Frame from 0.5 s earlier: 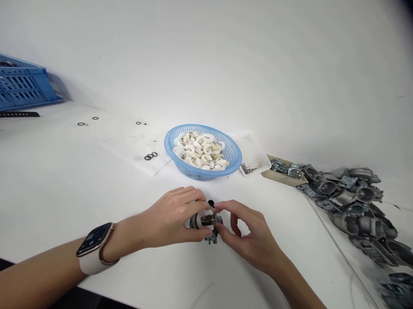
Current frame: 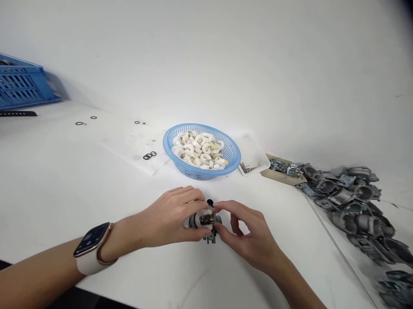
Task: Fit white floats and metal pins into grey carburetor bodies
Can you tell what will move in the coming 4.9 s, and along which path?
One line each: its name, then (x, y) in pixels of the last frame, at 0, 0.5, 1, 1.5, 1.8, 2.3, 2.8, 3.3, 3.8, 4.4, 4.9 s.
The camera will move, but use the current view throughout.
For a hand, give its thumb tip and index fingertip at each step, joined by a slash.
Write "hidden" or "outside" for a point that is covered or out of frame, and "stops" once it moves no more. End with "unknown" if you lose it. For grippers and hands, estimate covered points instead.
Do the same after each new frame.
left hand: (207, 227)/(210, 212) (204, 229)/(209, 214) (208, 229)/(209, 213) (209, 227)/(211, 215) (209, 228)/(210, 213) (209, 226)/(208, 213) (208, 228)/(211, 213) (209, 228)/(209, 213) (209, 227)/(210, 212) (212, 216)/(211, 210) (211, 209)/(211, 207)
right hand: (220, 224)/(213, 209) (222, 227)/(211, 209) (220, 228)/(210, 211) (220, 229)/(210, 212) (220, 227)/(210, 212) (219, 225)/(211, 210) (219, 228)/(209, 211) (219, 225)/(211, 211) (222, 226)/(212, 209) (223, 222)/(214, 208) (219, 216)/(214, 203)

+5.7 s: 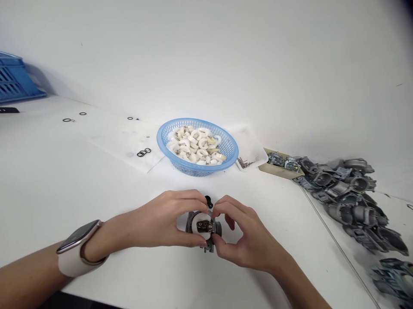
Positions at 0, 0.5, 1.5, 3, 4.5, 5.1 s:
right hand: (220, 235)/(212, 224) (220, 232)/(215, 224) (222, 233)/(216, 224) (220, 232)/(210, 225) (219, 232)/(207, 223) (219, 232)/(204, 222)

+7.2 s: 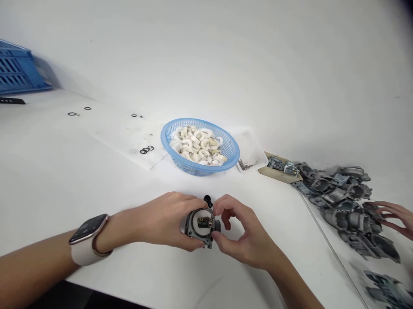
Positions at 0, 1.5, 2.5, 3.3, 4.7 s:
right hand: (219, 235)/(218, 220) (219, 229)/(215, 218) (219, 229)/(211, 218) (220, 227)/(206, 218) (257, 168)/(252, 168)

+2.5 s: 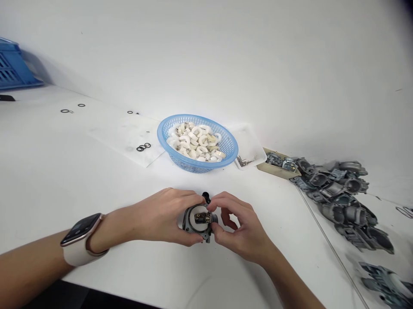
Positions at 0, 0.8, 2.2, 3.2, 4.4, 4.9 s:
grey carburetor body with white float: (199, 220) (200, 221) (202, 220) (202, 226) (203, 237) (202, 238)
white plastic tray of metal pins: (247, 147) (247, 147) (248, 148) (251, 183) (230, 211) (232, 214)
left hand: (197, 237)/(202, 216) (199, 239)/(202, 217) (201, 245)/(205, 214) (200, 252)/(207, 220) (203, 270)/(207, 228) (205, 270)/(209, 227)
right hand: (217, 226)/(208, 215) (218, 224)/(204, 215) (256, 164)/(251, 165) (252, 216)/(250, 220) (228, 236)/(218, 232) (236, 241)/(224, 239)

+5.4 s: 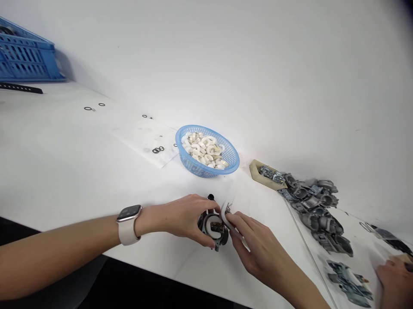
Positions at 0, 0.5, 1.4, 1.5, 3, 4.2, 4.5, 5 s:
right hand: (236, 232)/(223, 222) (242, 228)/(227, 229) (231, 233)/(225, 230) (231, 233)/(225, 230) (231, 234)/(232, 235) stops

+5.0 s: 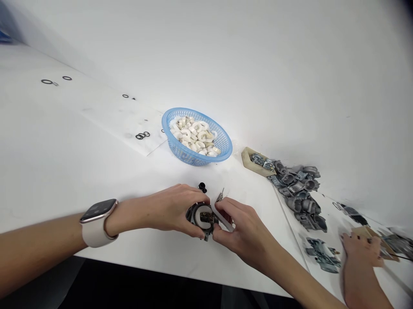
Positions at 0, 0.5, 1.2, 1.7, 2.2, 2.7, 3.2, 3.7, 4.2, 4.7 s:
white plastic tray of metal pins: (243, 195) (243, 194) (243, 194) (242, 194) (243, 194) (243, 195) (242, 196) (243, 192) (247, 173) (245, 156)
right hand: (219, 224)/(224, 225) (222, 224)/(225, 225) (219, 224)/(224, 225) (220, 224)/(226, 224) (219, 224)/(226, 224) (220, 224)/(225, 224) (220, 225)/(225, 225) (232, 217)/(220, 219) (247, 196)/(234, 195) (244, 170)/(236, 169)

